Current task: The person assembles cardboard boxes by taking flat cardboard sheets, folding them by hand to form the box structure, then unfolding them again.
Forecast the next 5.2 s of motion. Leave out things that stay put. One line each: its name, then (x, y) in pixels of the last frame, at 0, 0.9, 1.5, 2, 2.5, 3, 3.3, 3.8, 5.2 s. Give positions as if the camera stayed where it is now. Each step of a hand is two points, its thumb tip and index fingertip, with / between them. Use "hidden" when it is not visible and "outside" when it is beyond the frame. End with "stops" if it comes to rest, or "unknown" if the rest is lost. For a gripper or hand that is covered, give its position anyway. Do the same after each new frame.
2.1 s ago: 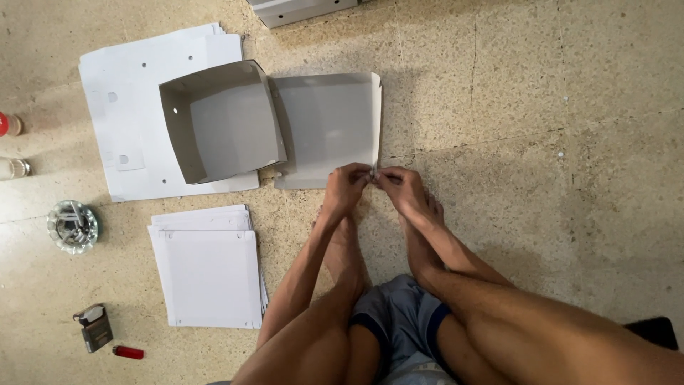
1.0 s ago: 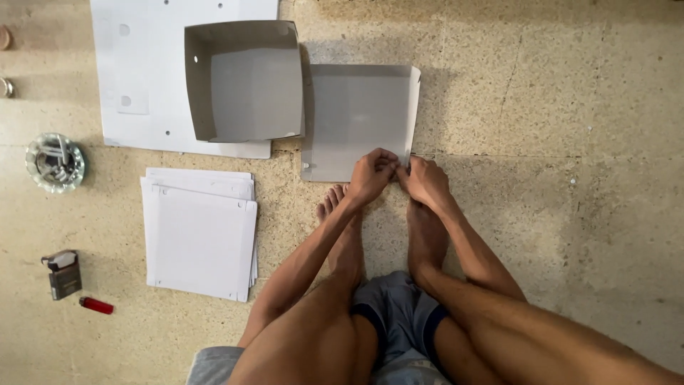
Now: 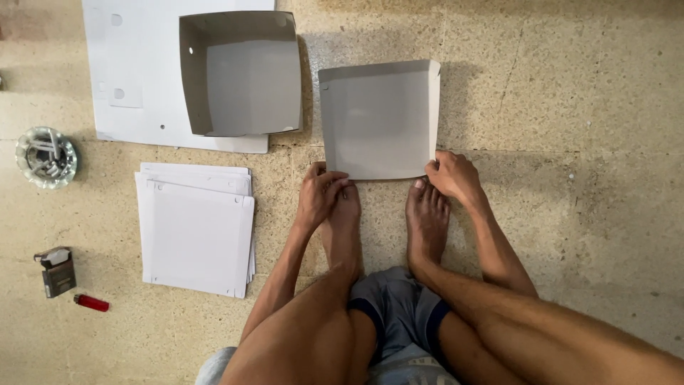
shallow grey cardboard box lid: (379, 121) (388, 121) (384, 117) (385, 113) (386, 117) (393, 117) (390, 120) (391, 116) (391, 123)
left hand: (345, 182)/(346, 178) (330, 178)/(338, 175) (330, 177)/(336, 172) (324, 158)/(323, 159) (329, 160)/(323, 156) (341, 162)/(339, 162) (343, 161)/(342, 162) (347, 164)/(342, 162) (341, 171)/(339, 176)

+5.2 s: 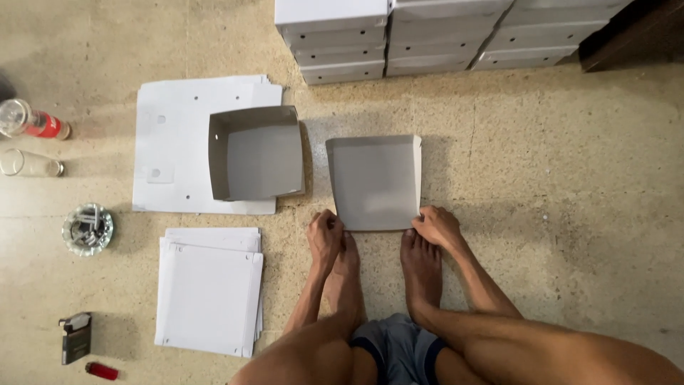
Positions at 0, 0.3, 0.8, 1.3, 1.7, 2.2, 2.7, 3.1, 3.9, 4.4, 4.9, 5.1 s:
deep grey cardboard box: (256, 154) (256, 154) (252, 145) (250, 133) stops
left hand: (337, 223)/(336, 227) (340, 223)/(337, 226) (332, 178)/(323, 174) (341, 141)/(343, 132) (343, 142)/(341, 140) (345, 137)/(348, 133) (354, 140)/(350, 133) (341, 144)/(349, 135) (338, 140)/(348, 139) (369, 166)/(376, 150) (378, 152)/(381, 134) (419, 144)/(427, 127)
right hand: (417, 221)/(425, 231) (418, 222)/(426, 232) (425, 193)/(437, 197) (428, 137)/(427, 130) (421, 140)/(420, 136) (422, 138)/(418, 129) (413, 137)/(418, 130) (422, 139)/(416, 135) (428, 140)/(416, 137) (394, 165)/(399, 147) (425, 154)/(439, 135) (432, 149)/(435, 144)

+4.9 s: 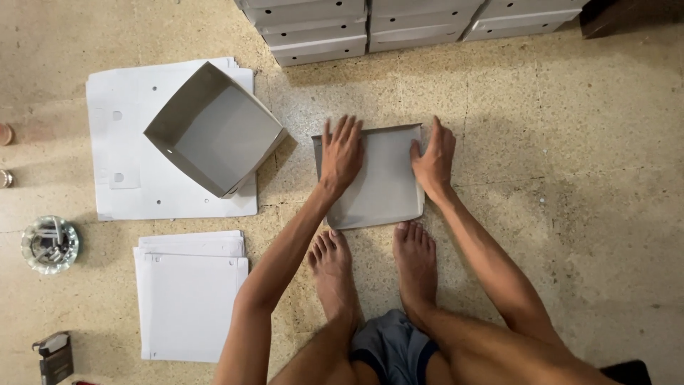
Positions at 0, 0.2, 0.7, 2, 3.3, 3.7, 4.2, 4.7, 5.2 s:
shallow grey cardboard box lid: (370, 176) (373, 171) (366, 169) (364, 171) (358, 171) (358, 171) (358, 171) (376, 142) (369, 142)
left hand: (360, 142)/(362, 122) (405, 131)/(412, 111) (406, 113)/(410, 114) (402, 130)/(403, 126) (400, 133)/(400, 129) (402, 135)/(403, 131) (405, 132)/(404, 129) (434, 150)/(436, 148) (420, 182)/(416, 181)
right hand: (412, 142)/(426, 120) (418, 135)/(422, 130) (417, 132)/(415, 134) (412, 124)/(408, 127) (405, 129)/(404, 130) (409, 130)/(405, 132) (409, 127)/(405, 146) (440, 140)/(440, 141) (428, 186)/(422, 175)

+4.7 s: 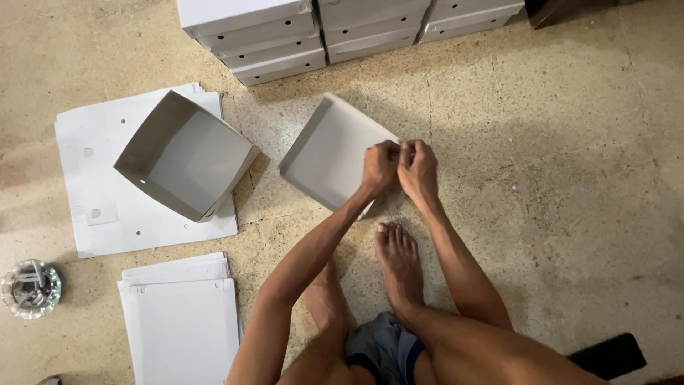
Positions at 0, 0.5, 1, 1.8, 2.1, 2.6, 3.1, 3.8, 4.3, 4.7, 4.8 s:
shallow grey cardboard box lid: (344, 155) (337, 156) (342, 148) (339, 157) (337, 159) (338, 158) (338, 161) (322, 159) (324, 160) (320, 155) (320, 155)
left hand: (401, 157)/(403, 155) (391, 190)/(387, 190) (312, 208)/(301, 193) (313, 209)/(312, 210) (314, 211)/(312, 211) (313, 210)/(312, 214) (300, 208)/(300, 203) (356, 169)/(353, 151) (367, 164)/(381, 140) (369, 151)/(374, 147) (372, 150)/(374, 147)
right hand: (403, 148)/(405, 148) (399, 193)/(392, 183) (389, 192)/(389, 190) (387, 196)/(389, 199) (387, 196)/(390, 201) (384, 195)/(387, 199) (372, 215)/(376, 210) (383, 162)/(387, 166) (390, 167)/(389, 172) stops

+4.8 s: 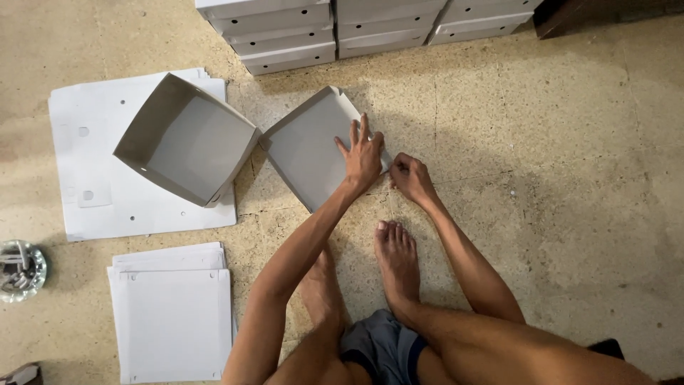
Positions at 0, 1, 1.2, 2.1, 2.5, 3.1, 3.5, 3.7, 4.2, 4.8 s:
left hand: (378, 149)/(379, 147) (370, 187)/(381, 167) (375, 198)/(369, 186) (355, 197)/(354, 195) stops
right hand: (393, 170)/(390, 173) (374, 185)/(376, 187) (374, 186)/(375, 188) (362, 196)/(360, 200) stops

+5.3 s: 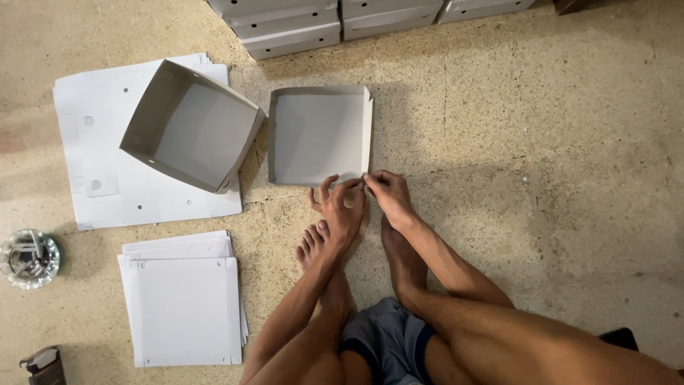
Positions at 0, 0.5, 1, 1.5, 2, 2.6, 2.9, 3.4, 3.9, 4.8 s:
shallow grey cardboard box lid: (320, 135) (317, 135) (318, 135) (318, 143) (317, 143) (319, 154) (323, 161) (329, 164) (329, 167) (320, 169)
left hand: (362, 183)/(361, 181) (355, 179)/(354, 180) (358, 184)/(356, 182) (358, 191)/(360, 185) (359, 192)/(361, 186) (361, 201)/(363, 185) (366, 208)/(362, 192) (354, 172)/(353, 162) (367, 119)/(370, 109) (358, 129)/(357, 124)
right hand: (364, 177)/(365, 182) (361, 177)/(362, 181) (358, 177)/(359, 183) (365, 185)/(367, 189) (367, 184)/(365, 183) (364, 191)/(370, 189) (368, 200)/(377, 203) (376, 203)/(381, 210) (375, 199)/(382, 205) (368, 131)/(367, 132)

